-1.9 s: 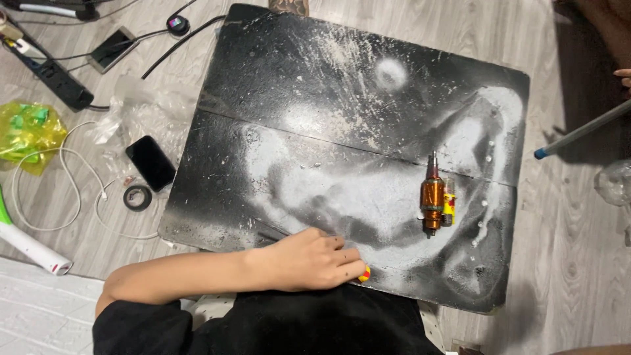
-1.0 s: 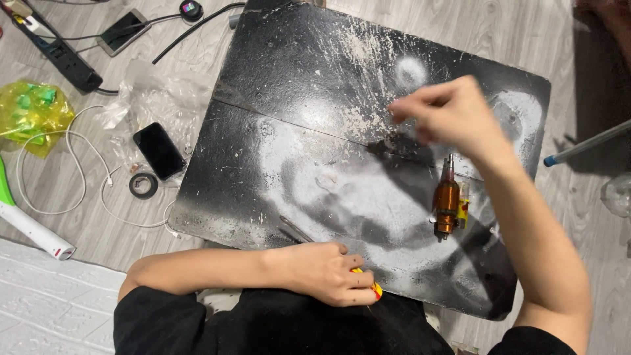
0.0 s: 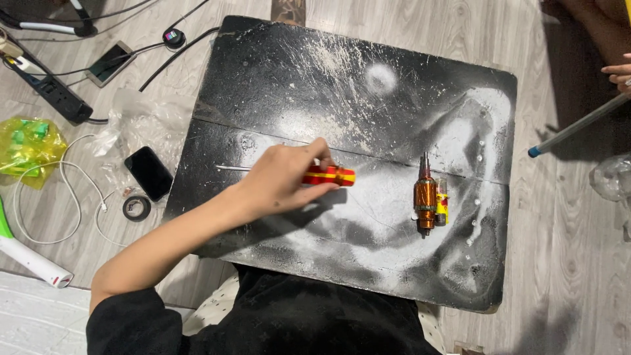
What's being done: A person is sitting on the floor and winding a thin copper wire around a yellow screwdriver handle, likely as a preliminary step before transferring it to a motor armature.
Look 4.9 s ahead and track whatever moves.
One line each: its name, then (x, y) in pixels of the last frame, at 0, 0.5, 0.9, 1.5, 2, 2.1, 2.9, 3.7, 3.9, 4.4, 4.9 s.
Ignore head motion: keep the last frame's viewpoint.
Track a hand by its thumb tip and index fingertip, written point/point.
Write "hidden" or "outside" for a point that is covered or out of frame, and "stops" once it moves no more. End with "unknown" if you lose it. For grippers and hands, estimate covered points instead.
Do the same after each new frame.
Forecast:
red and yellow screwdriver: (304, 175) (327, 166) (313, 155) (315, 151) (323, 183) (326, 189) (320, 172) (327, 185) (328, 184) (324, 177) (322, 174)
thin copper wire: (338, 176) (361, 163) (347, 149) (349, 148) (358, 184) (358, 198) (350, 171) (371, 178) (372, 178) (359, 182) (355, 175)
left hand: (333, 188)/(323, 169) (353, 172)/(352, 162) (343, 159)/(340, 141) (346, 158)/(345, 135) (348, 201)/(356, 169) (349, 210)/(360, 180) (342, 180)/(354, 158) (354, 202)/(369, 188) (353, 201)/(365, 187) (350, 189)/(356, 172) (344, 182)/(352, 167)
right hand: (520, 204)/(525, 161) (361, 199)/(354, 178) (379, 182)/(369, 174) (380, 195)/(366, 191) (367, 184)/(360, 185) (367, 180)/(360, 179) (363, 192)/(360, 194) (396, 159)/(388, 159) (395, 159)/(387, 160) (371, 192)/(361, 188) (370, 186)/(362, 184)

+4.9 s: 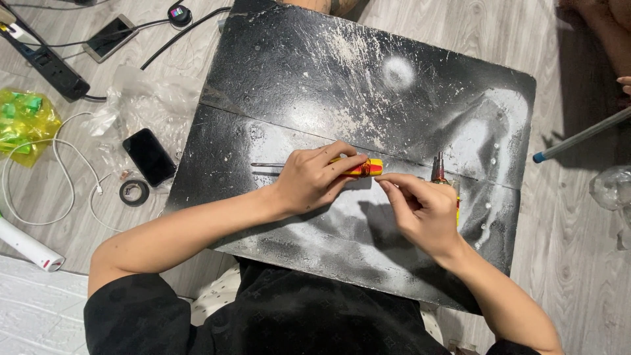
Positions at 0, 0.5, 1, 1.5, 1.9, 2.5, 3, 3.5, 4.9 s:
red and yellow screwdriver: (331, 167) (330, 165) (336, 178) (329, 166) (332, 163) (330, 171) (336, 171) (328, 171) (337, 184)
thin copper wire: (367, 170) (364, 164) (369, 183) (367, 175) (364, 164) (368, 180) (367, 172) (366, 184) (369, 194)
left hand: (354, 176)/(363, 161) (355, 175)/(362, 154) (360, 193)/(369, 171) (352, 178)/(362, 168) (356, 175)/(362, 152) (355, 184)/(366, 171) (358, 183)/(366, 160) (354, 188)/(365, 175) (358, 200)/(371, 184)
right hand: (383, 181)/(375, 179) (371, 187)/(361, 183) (376, 181)/(367, 181) (376, 179)/(368, 177) (365, 194)/(359, 192) (378, 177)/(372, 175) (367, 193)/(358, 195) (377, 182)/(370, 181) (374, 186)/(363, 182)

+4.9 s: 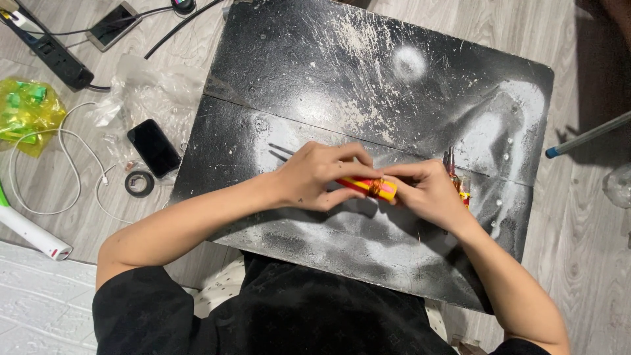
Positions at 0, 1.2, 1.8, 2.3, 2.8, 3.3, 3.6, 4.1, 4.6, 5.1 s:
red and yellow screwdriver: (343, 177) (333, 160) (346, 178) (333, 156) (347, 176) (338, 169) (334, 158) (348, 177) (337, 162) (338, 159)
thin copper wire: (376, 187) (373, 169) (377, 191) (373, 163) (377, 184) (376, 184) (376, 165) (377, 183) (378, 172) (378, 170)
left hand: (364, 194)/(378, 177) (358, 173)/(370, 161) (366, 195)/(380, 179) (359, 164)/(369, 151) (367, 192)/(379, 172) (360, 186)/(375, 174) (359, 167)/(371, 153) (367, 192)/(379, 172) (362, 177)/(372, 167) (364, 173)/(377, 155)
right hand: (381, 179)/(370, 175) (383, 177)/(375, 176) (386, 171)/(383, 178) (374, 187)/(374, 192) (382, 185)/(376, 183) (388, 172)/(383, 181) (379, 182)/(371, 183) (377, 179)/(367, 183) (383, 177)/(379, 177) (395, 176)/(389, 178)

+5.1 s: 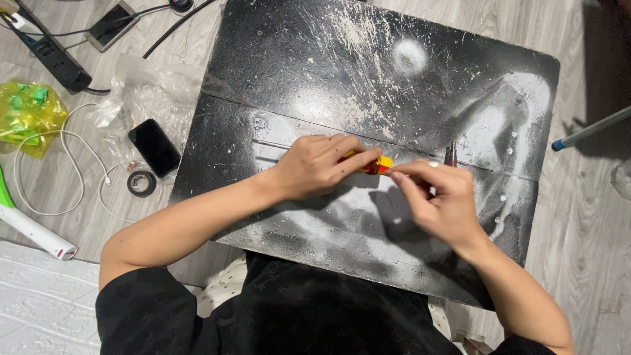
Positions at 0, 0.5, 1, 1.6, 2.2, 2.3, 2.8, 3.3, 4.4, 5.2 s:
red and yellow screwdriver: (336, 156) (337, 155) (336, 153) (334, 157) (340, 159) (341, 166) (335, 165) (332, 152) (333, 157) (343, 170)
thin copper wire: (377, 167) (377, 165) (377, 164) (376, 165) (374, 163) (376, 171) (370, 182) (369, 155) (373, 163) (376, 186)
left hand: (363, 170)/(376, 152) (363, 166)/(376, 151) (364, 166)/(377, 150) (364, 166)/(375, 152) (365, 174)/(375, 152) (365, 180)/(379, 159) (358, 181)/(369, 170) (360, 161)/(370, 142) (360, 167)/(367, 152) (368, 189)/(378, 174)
right hand: (393, 173)/(388, 175) (390, 176)/(382, 178) (394, 174)/(387, 175) (380, 182)/(371, 183) (373, 183)/(362, 187) (377, 179)/(369, 186) (390, 171)/(382, 169) (374, 186)/(367, 185) (382, 178)/(376, 180) (386, 167)/(378, 168)

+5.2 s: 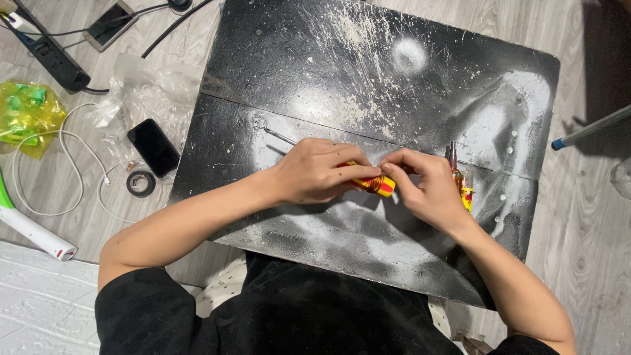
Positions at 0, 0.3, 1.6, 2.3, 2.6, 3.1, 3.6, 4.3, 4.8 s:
red and yellow screwdriver: (342, 168) (334, 157) (336, 167) (334, 154) (335, 153) (346, 170) (334, 160) (345, 167) (337, 166)
thin copper wire: (376, 183) (374, 168) (374, 184) (376, 160) (376, 156) (381, 183) (375, 171) (379, 178) (376, 184)
left hand: (367, 187)/(377, 172) (364, 175)/(370, 160) (360, 184)/(367, 177) (363, 168)/(368, 153) (363, 167)/(371, 149) (368, 190)/(380, 177) (362, 177)/(371, 164) (366, 186)/(381, 167) (362, 181)/(380, 171)
right hand: (386, 165)/(377, 166) (385, 173)/(379, 169) (379, 170)/(376, 170) (383, 184)/(377, 182) (385, 179)/(377, 179) (382, 173)/(369, 171) (384, 178)/(378, 173) (376, 181)/(368, 180) (389, 174)/(381, 173)

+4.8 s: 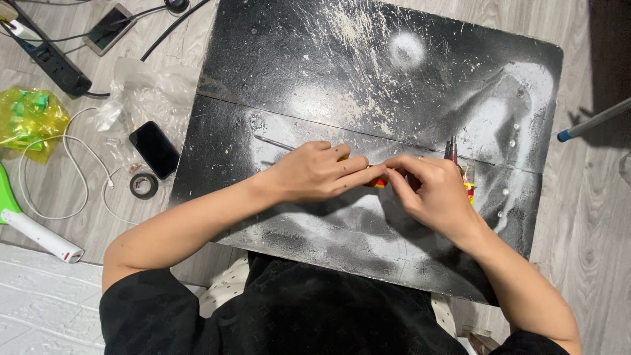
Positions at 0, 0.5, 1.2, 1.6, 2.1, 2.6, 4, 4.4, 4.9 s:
red and yellow screwdriver: (335, 164) (334, 154) (333, 162) (337, 155) (340, 149) (336, 137) (333, 136) (339, 144) (330, 150)
thin copper wire: (375, 181) (372, 158) (370, 176) (371, 160) (371, 149) (367, 138) (368, 138) (367, 148) (368, 158)
left hand: (361, 179)/(378, 168) (361, 167)/(371, 144) (357, 177)/(375, 161) (357, 164)/(373, 137) (362, 162)/(362, 138) (360, 149)/(358, 125) (358, 147)/(359, 127) (360, 160)/(363, 139) (361, 167)/(360, 152)
right hand: (387, 170)/(380, 170) (373, 182)/(364, 181) (384, 168)/(379, 164) (383, 168)/(376, 165) (377, 166)/(371, 165) (374, 158)/(362, 156) (374, 161)/(368, 161) (376, 156)/(364, 160) (379, 157)/(376, 156)

